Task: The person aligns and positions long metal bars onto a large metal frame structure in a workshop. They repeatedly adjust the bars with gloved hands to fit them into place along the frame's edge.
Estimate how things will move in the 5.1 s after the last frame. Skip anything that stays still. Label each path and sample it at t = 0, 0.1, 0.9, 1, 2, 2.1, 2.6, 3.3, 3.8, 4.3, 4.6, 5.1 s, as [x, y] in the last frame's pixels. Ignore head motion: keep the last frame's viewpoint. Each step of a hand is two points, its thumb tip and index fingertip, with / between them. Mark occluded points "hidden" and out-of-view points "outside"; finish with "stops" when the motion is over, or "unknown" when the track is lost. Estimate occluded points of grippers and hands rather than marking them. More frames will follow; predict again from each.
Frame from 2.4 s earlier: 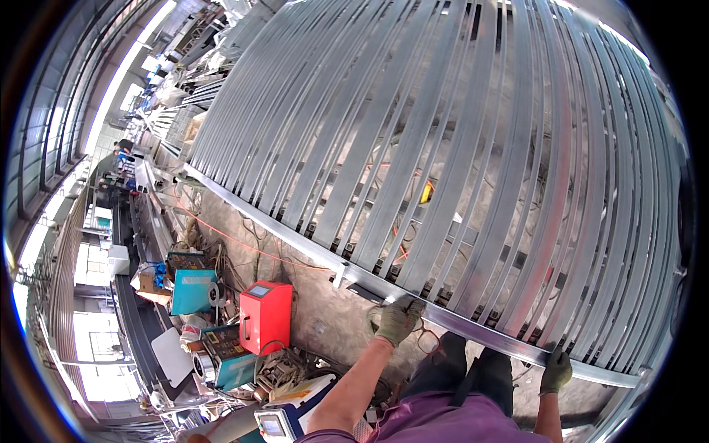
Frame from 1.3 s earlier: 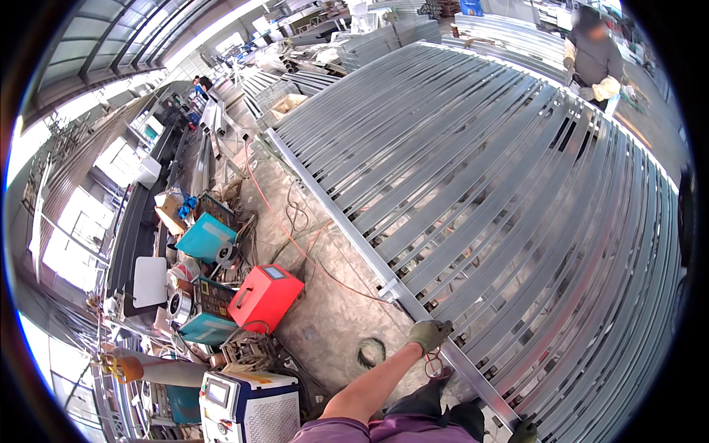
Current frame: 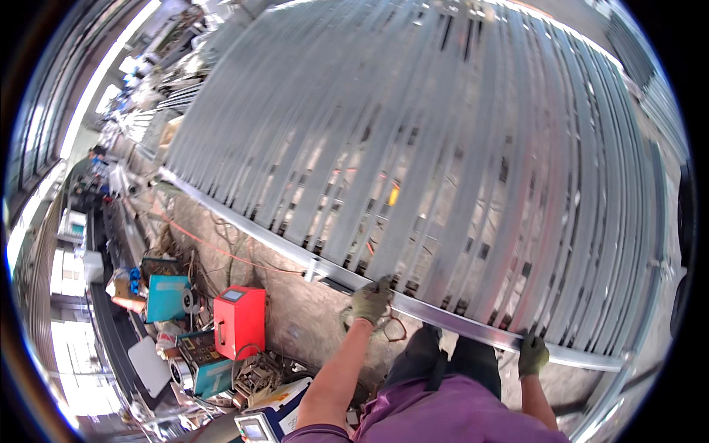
red-framed glasses: [390, 324] [389, 324] [411, 307] [409, 306] [411, 288] [404, 294] [409, 288] [407, 254] [430, 237] [394, 264] stops
left hand: [389, 278]/[388, 291] [387, 279]/[390, 294] [391, 298]/[395, 279] [389, 299]/[392, 279] [389, 284]/[391, 269] [387, 286]/[389, 263] [397, 277]/[404, 261] [389, 258]/[397, 253] [419, 240]/[423, 237] [380, 259]/[389, 258] [372, 269]/[383, 269] [375, 270]/[384, 267]
right hand: [533, 333]/[530, 346] [532, 334]/[530, 347] [528, 337]/[526, 351] [528, 336]/[525, 350] [514, 338]/[514, 341] [523, 335]/[519, 342] [527, 336]/[523, 346] [528, 334]/[524, 347] [528, 336]/[523, 348] [527, 335]/[523, 348] [503, 304]/[506, 315] [464, 268]/[479, 264]

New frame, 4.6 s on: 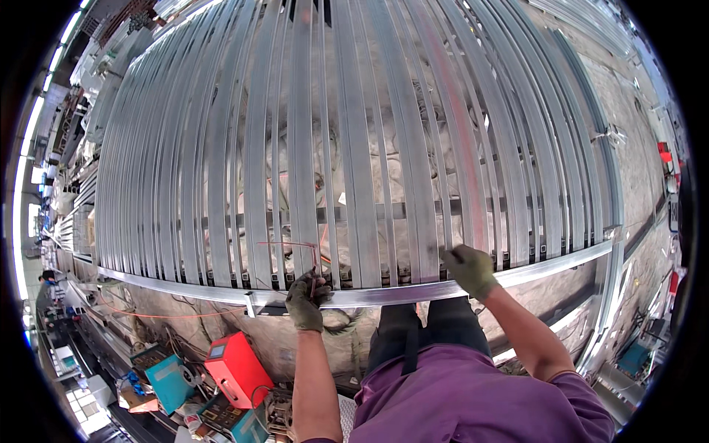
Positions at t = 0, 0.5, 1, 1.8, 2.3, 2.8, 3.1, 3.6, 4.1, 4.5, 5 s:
right hand: [445, 254]/[455, 262] [387, 238]/[403, 224] [403, 232]/[412, 226] [444, 245]/[452, 245] [495, 230]/[504, 235] [494, 233]/[502, 237] [452, 222]/[460, 225] [388, 245]/[400, 246] [386, 245]/[398, 242] stops

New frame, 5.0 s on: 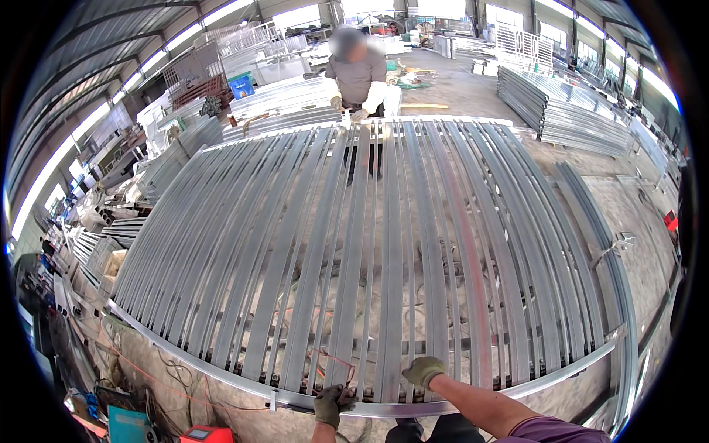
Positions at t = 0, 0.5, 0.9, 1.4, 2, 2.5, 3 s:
red-framed glasses: [346, 379] [338, 379] [384, 421] [457, 419] [466, 413] [457, 419] [438, 425]
left hand: [336, 390]/[342, 387] [335, 390]/[339, 387] [377, 425]/[378, 420] [446, 430]/[441, 424] [459, 424]/[449, 419] [446, 437]/[442, 432] [427, 437]/[424, 434]
right hand: [404, 371]/[417, 370] [413, 372]/[423, 373] [451, 406]/[452, 400] [469, 410]/[465, 409] [481, 404]/[477, 403] [478, 403]/[475, 404] [469, 389]/[469, 390]

